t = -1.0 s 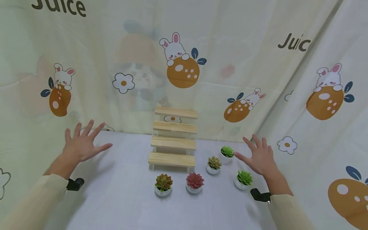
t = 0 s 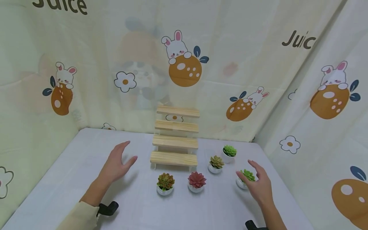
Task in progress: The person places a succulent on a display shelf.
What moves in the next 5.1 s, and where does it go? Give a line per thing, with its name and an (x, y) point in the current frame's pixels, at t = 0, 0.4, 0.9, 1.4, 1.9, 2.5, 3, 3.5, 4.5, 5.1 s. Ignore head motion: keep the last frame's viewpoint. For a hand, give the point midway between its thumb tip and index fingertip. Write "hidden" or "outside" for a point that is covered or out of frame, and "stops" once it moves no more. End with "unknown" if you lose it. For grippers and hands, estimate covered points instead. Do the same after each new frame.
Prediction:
green succulent in short round white pot: (246, 179) (246, 179) (246, 179) (246, 179) (246, 179) (246, 179) (241, 177) (234, 171) (215, 153) (202, 142)
left hand: (141, 148) (150, 151) (158, 152) (160, 153) stops
right hand: (247, 164) (249, 169) (251, 174) (251, 176) (249, 177) (249, 177) (243, 175) (236, 169) (219, 153) (206, 142)

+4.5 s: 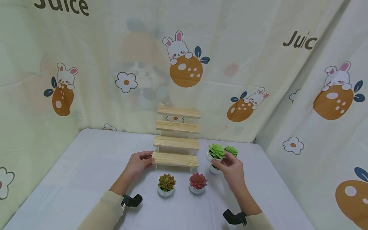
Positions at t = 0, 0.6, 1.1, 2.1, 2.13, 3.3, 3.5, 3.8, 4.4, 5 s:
green succulent in short round white pot: (216, 154) (202, 143) (193, 136) (175, 122) (175, 122) (172, 106) (171, 105) stops
right hand: (220, 154) (207, 143) (197, 136) (181, 123) (180, 123) (177, 107) (176, 107) (175, 107) (175, 107) (186, 109)

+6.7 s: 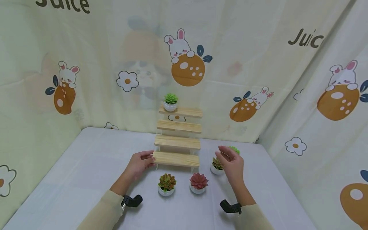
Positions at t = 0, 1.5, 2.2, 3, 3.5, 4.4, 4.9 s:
green succulent in taller white pot: (235, 151) (232, 154) (232, 154) (234, 155) (235, 151) (223, 142) (215, 136)
right hand: (223, 148) (239, 152) (237, 152) (239, 153) (239, 148) (229, 139) (221, 134)

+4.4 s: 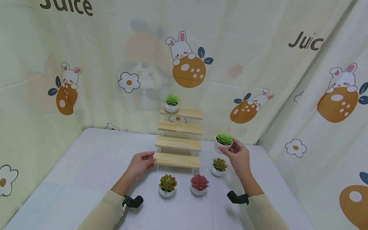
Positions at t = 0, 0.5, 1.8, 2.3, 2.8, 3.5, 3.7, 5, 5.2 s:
green succulent in taller white pot: (224, 143) (216, 137) (203, 115) (198, 107) (195, 106) stops
right hand: (229, 140) (221, 135) (208, 114) (203, 106) (201, 104) (209, 111) (212, 117) (227, 163) (226, 165)

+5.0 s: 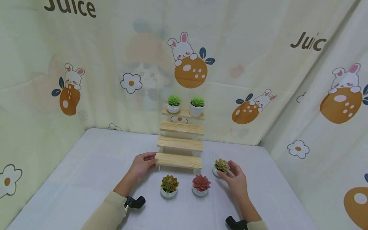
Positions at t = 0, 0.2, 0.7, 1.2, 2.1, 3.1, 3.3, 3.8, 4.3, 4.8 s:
olive-yellow succulent in white pot: (221, 168) (221, 168) (220, 168) (219, 168) (213, 154) (203, 135) (200, 133) (188, 125) (177, 122) (172, 121)
right hand: (228, 163) (228, 165) (226, 167) (225, 167) (218, 153) (208, 136) (205, 133) (194, 126) (183, 123) (179, 122)

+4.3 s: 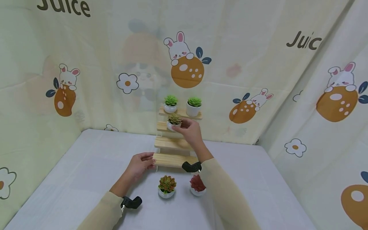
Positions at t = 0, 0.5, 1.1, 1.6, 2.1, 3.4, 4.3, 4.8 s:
red succulent in white pot: (198, 185) (198, 185) (198, 185) (198, 185) (198, 185) (198, 186) (196, 173) (196, 160)
right hand: (181, 123) (176, 122) (182, 125) (194, 141) (201, 162) (204, 184) (202, 171) (201, 159)

